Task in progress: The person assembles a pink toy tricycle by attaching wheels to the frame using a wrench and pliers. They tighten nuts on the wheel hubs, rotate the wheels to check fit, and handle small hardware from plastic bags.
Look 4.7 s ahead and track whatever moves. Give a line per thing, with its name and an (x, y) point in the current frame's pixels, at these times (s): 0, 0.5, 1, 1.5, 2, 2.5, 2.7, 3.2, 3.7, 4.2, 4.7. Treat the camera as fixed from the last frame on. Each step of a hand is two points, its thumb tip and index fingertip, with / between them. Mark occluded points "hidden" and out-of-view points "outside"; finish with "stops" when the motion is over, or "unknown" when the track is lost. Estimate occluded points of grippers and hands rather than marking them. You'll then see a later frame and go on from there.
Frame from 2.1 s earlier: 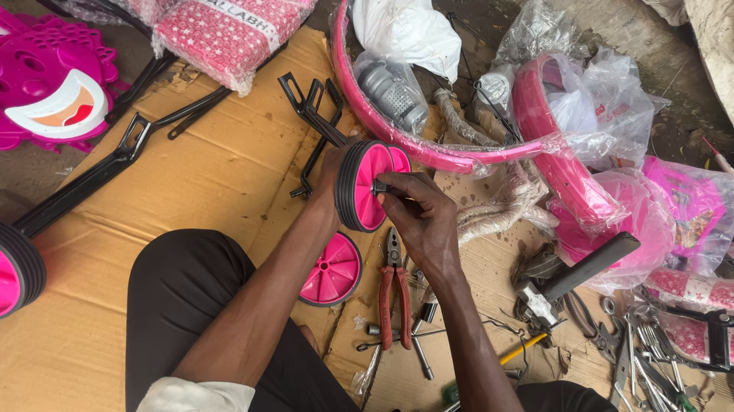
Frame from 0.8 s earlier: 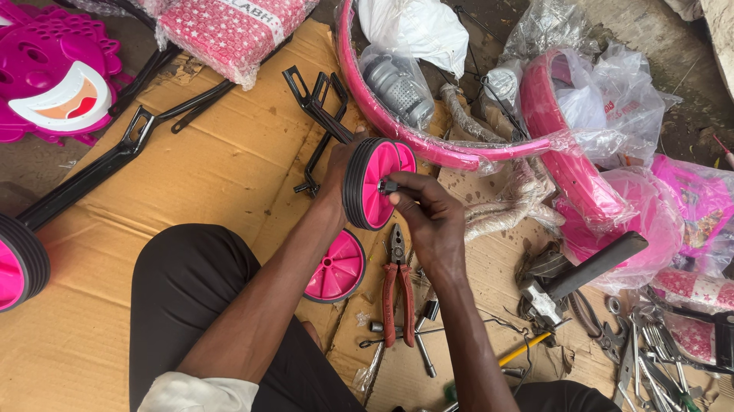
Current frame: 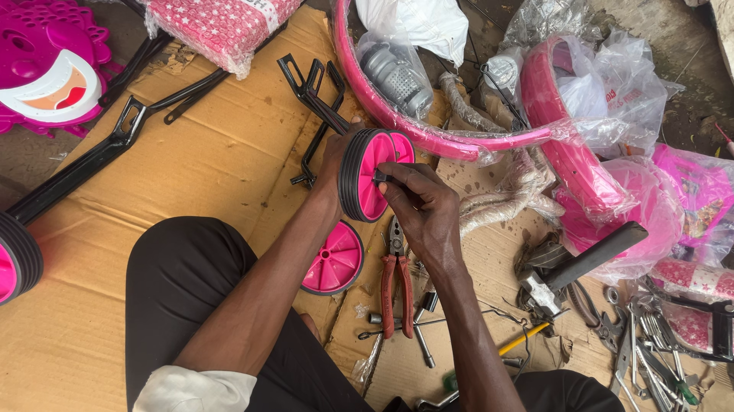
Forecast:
pink training wheel on black bracket: (367, 174) (369, 175) (368, 175) (365, 177) (365, 177) (362, 174) (359, 169) (361, 169) (393, 151) (398, 150) (400, 150)
black hub cap: (381, 175) (381, 176) (379, 175) (377, 176) (377, 179) (373, 171) (371, 167) (375, 166) (406, 148) (414, 144) (415, 145)
left hand: (358, 120)/(376, 143) (359, 121)/(374, 142) (357, 119)/(372, 142) (359, 125)/(378, 142) (369, 134)/(379, 147) (354, 136)/(365, 142) (351, 134)/(361, 137) (353, 136)/(378, 141) (391, 114)/(410, 121) (393, 112)/(406, 118) (391, 113)/(402, 120)
right hand: (381, 189)/(381, 166) (379, 187)/(381, 168) (378, 186)/(381, 168) (376, 189)/(378, 170) (374, 189)/(375, 173) (373, 182)/(369, 162) (371, 180)/(370, 156) (371, 180)/(371, 156) (404, 159)/(404, 132) (413, 155)/(420, 134) (412, 158)/(420, 136)

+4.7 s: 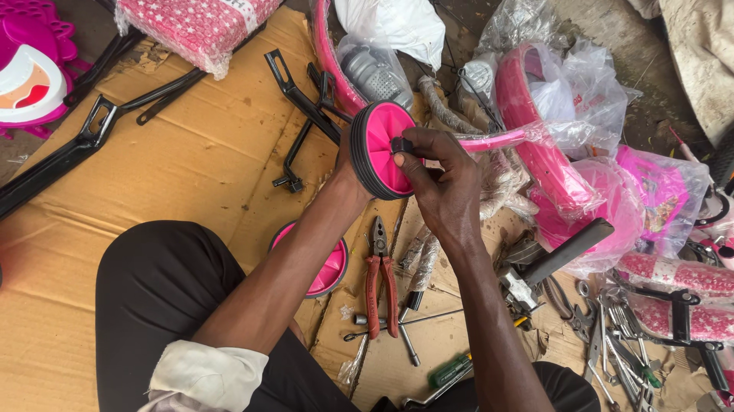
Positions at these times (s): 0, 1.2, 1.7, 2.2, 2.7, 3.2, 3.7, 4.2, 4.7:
pink training wheel on black bracket: (383, 150) (385, 148) (383, 148) (384, 148) (383, 148) (381, 158) (371, 165) (368, 163) (366, 146)
black hub cap: (400, 145) (400, 145) (398, 147) (399, 144) (394, 145) (391, 154) (378, 161) (376, 159) (384, 145)
left hand: (374, 112)/(386, 120) (377, 114)/(392, 118) (373, 110)/(393, 116) (373, 109)/(390, 118) (368, 106)/(384, 120) (372, 119)/(383, 130) (356, 132)/(371, 138) (356, 135)/(370, 141) (368, 109)/(384, 115)
right hand: (398, 159)/(406, 136) (396, 160)/(403, 132) (391, 162)/(405, 126) (394, 156)/(402, 132) (389, 156)/(396, 133) (393, 167)/(391, 142) (387, 172)/(377, 153) (377, 170)/(376, 154) (380, 158)/(386, 123)

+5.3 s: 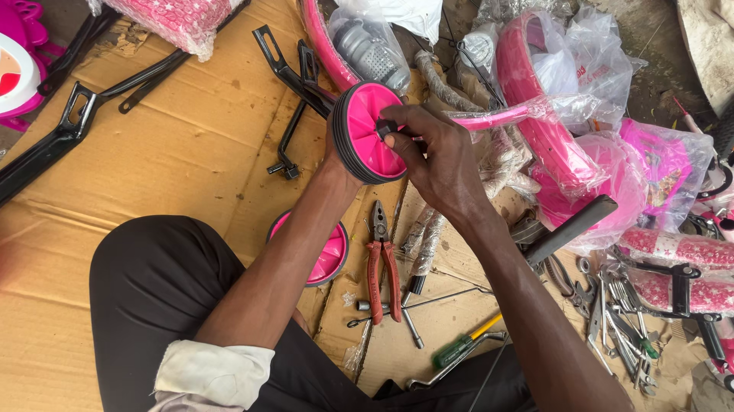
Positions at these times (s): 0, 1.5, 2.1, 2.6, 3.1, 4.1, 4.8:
pink training wheel on black bracket: (369, 132) (368, 132) (367, 127) (367, 126) (373, 124) (359, 118) (373, 141)
black hub cap: (385, 128) (378, 127) (378, 122) (380, 122) (385, 119) (371, 115) (387, 142)
red-handled pliers: (381, 255) (381, 255) (377, 248) (454, 229) (587, 201) (420, 200) (425, 208)
left hand: (358, 99)/(378, 102) (356, 98)/(381, 96) (348, 95)/(367, 87) (351, 95)/(368, 85) (356, 94)/(376, 87) (344, 82)/(361, 77) (375, 87)/(381, 93)
right hand: (389, 136)/(387, 114) (373, 142)/(389, 102) (361, 268)/(387, 247) (436, 256)/(435, 208) (491, 193)/(573, 165) (417, 243)/(429, 205) (394, 243)/(426, 218)

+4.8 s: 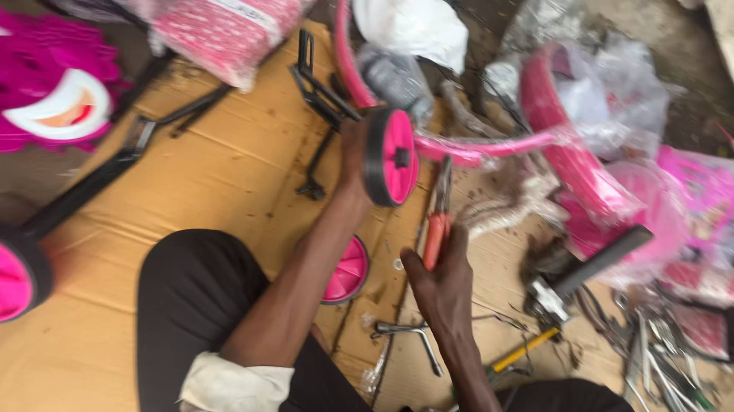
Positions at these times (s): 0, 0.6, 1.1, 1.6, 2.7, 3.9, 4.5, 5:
pink training wheel on black bracket: (389, 156) (58, 247) (152, 163) stops
black hub cap: (401, 157) (286, 162) (164, 167) stops
red-handled pliers: (438, 220) (383, 255) (362, 261) (387, 265) stops
pink training wheel on black bracket: (385, 183) (385, 183) (385, 183) (385, 183) (385, 183) (385, 183) (404, 162) (71, 181)
left hand: (392, 108)/(398, 114) (126, 171)/(72, 158) (253, 132)/(232, 122) (352, 127)/(341, 122) (355, 148)/(346, 141) (322, 130)/(315, 135) (362, 121)/(404, 149) (1, 105)/(6, 119)
right hand: (408, 252)/(439, 229) (373, 290)/(397, 257) (370, 300)/(395, 264) (484, 302)/(514, 280) (571, 315)/(597, 298) (414, 231)/(445, 190) (369, 194)/(470, 125) (383, 197)/(387, 178)

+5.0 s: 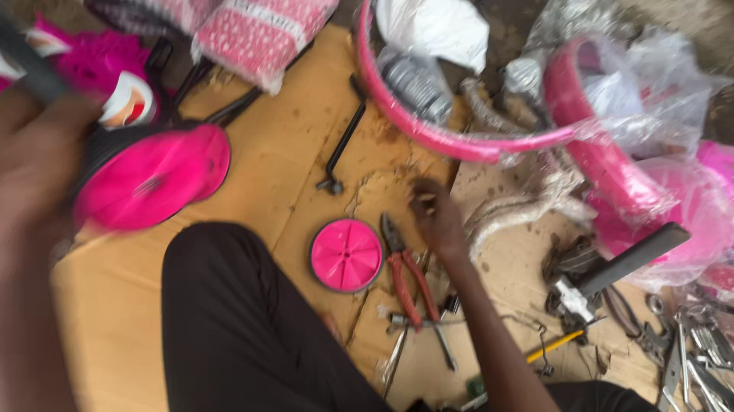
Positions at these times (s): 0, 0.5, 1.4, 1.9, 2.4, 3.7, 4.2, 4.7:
pink training wheel on black bracket: (140, 180) (130, 239) stops
pink wheel with black tyre: (346, 255) (346, 255) (346, 255) (379, 233) (484, 182) (432, 134) (496, 181) (464, 164)
black metal bracket with axle bolt: (347, 133) (352, 140) (380, 125) (352, 158) (377, 171) (361, 181) (364, 143) (369, 188)
left hand: (94, 117)/(96, 128) (125, 143)/(113, 136) (411, 131)/(405, 114) (404, 123)/(385, 125) (428, 172)/(431, 130) (410, 169)/(422, 167) (405, 146)/(417, 131) (422, 174)/(433, 159)
right hand: (407, 200)/(410, 182) (333, 201)/(326, 182) (421, 242)/(433, 235) (372, 273)/(408, 203) (545, 202)/(492, 160) (478, 164)/(498, 154) (509, 165)/(528, 149) (477, 172)/(489, 168)

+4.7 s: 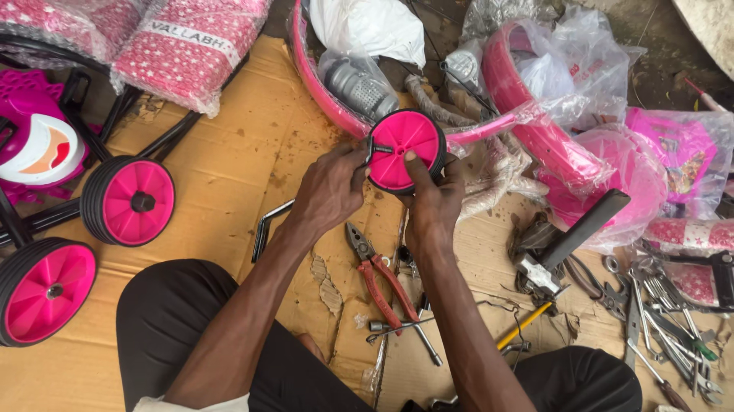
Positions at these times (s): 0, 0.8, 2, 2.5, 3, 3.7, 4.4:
red-handled pliers: (375, 270) (375, 270) (375, 270) (321, 303) (328, 305) stops
pink wheel with black tyre: (405, 151) (402, 142) (363, 127) (327, 100) (369, 137) (371, 147) (366, 152)
black metal bracket with axle bolt: (321, 189) (318, 187) hidden (304, 202) (315, 188) (332, 189) (273, 194)
small metal washer: hidden hidden hidden (377, 250) (377, 248) (377, 148) (372, 154)
left hand: (360, 168)/(369, 151) (361, 170)/(369, 146) (341, 157)/(353, 145) (340, 135)/(341, 122) (374, 149)/(369, 159) (371, 145)/(368, 165) (358, 167)/(342, 178)
right hand: (413, 158)/(425, 151) (398, 158)/(413, 144) (394, 212)/(391, 206) (351, 286)/(354, 268) (393, 244)/(390, 243) (385, 156)/(384, 146) (378, 240)/(375, 240)

